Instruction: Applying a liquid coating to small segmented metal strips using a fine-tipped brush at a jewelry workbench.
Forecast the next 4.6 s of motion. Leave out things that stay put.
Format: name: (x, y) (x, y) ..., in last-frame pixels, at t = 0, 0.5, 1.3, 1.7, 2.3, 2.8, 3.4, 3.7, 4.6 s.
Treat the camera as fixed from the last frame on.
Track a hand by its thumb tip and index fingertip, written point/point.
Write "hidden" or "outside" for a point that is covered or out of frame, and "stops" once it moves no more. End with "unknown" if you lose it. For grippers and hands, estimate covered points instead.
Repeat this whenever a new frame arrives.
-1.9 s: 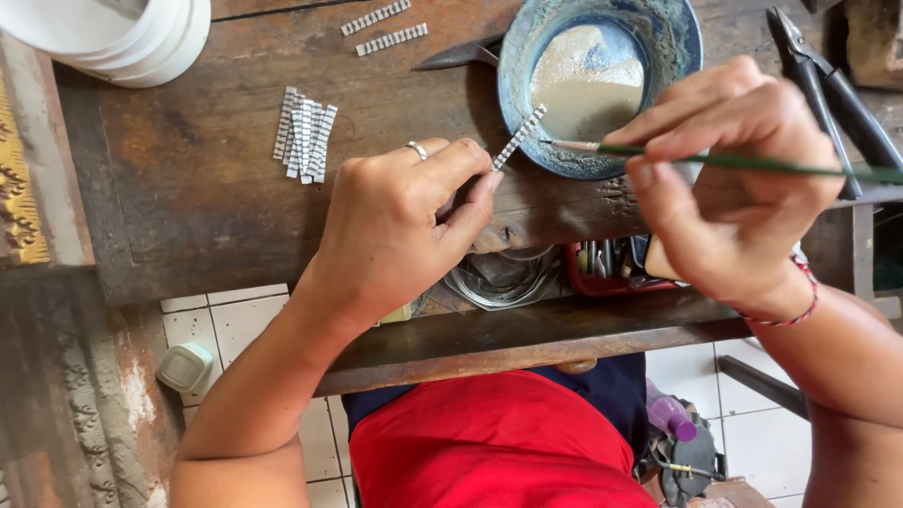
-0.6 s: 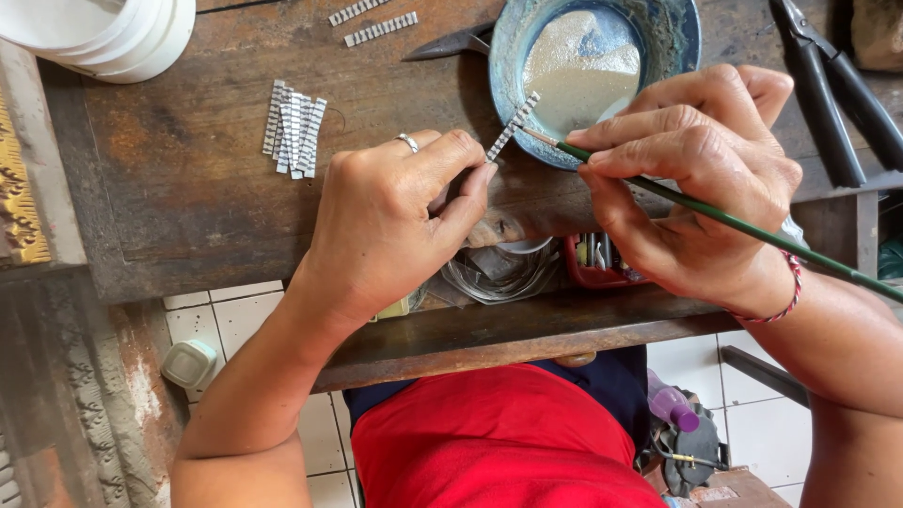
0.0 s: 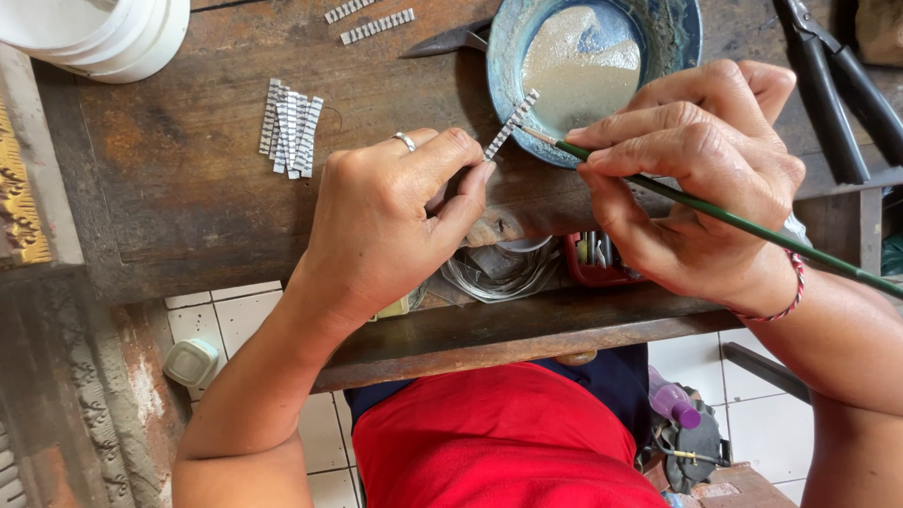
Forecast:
green fine-tipped paintbrush: (713, 212) (713, 210) (714, 209) (712, 210) (762, 154) (785, 54) (780, 73) (723, 207) (707, 219)
right hand: (589, 156)/(601, 168) (591, 157)/(601, 169) (594, 154)/(606, 168) (589, 154)/(602, 169) (657, 130)/(678, 137) (696, 48)/(733, 39) (684, 59)/(727, 45) (600, 157)/(613, 171) (582, 159)/(591, 174)

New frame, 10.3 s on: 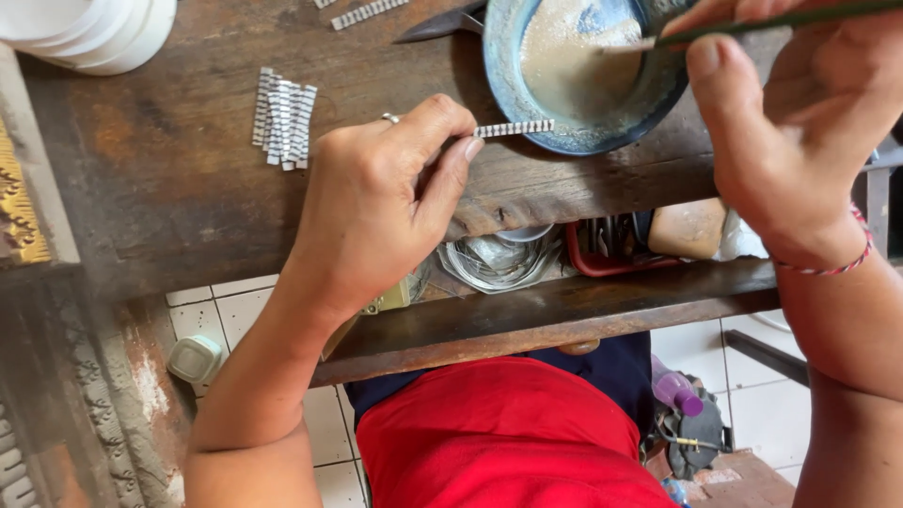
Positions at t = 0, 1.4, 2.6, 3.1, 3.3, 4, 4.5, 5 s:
green fine-tipped paintbrush: (783, 18) (722, 145) (720, 151) (729, 134) (790, 58) (760, 4) (790, 29) (743, 122)
right hand: (701, 44)/(736, 48) (611, 128)/(625, 147) (607, 126)/(626, 143) (625, 114)/(648, 128) (697, 47)/(724, 57) (692, 6)/(695, 14) (696, 25)/(728, 26) (620, 121)/(652, 126)

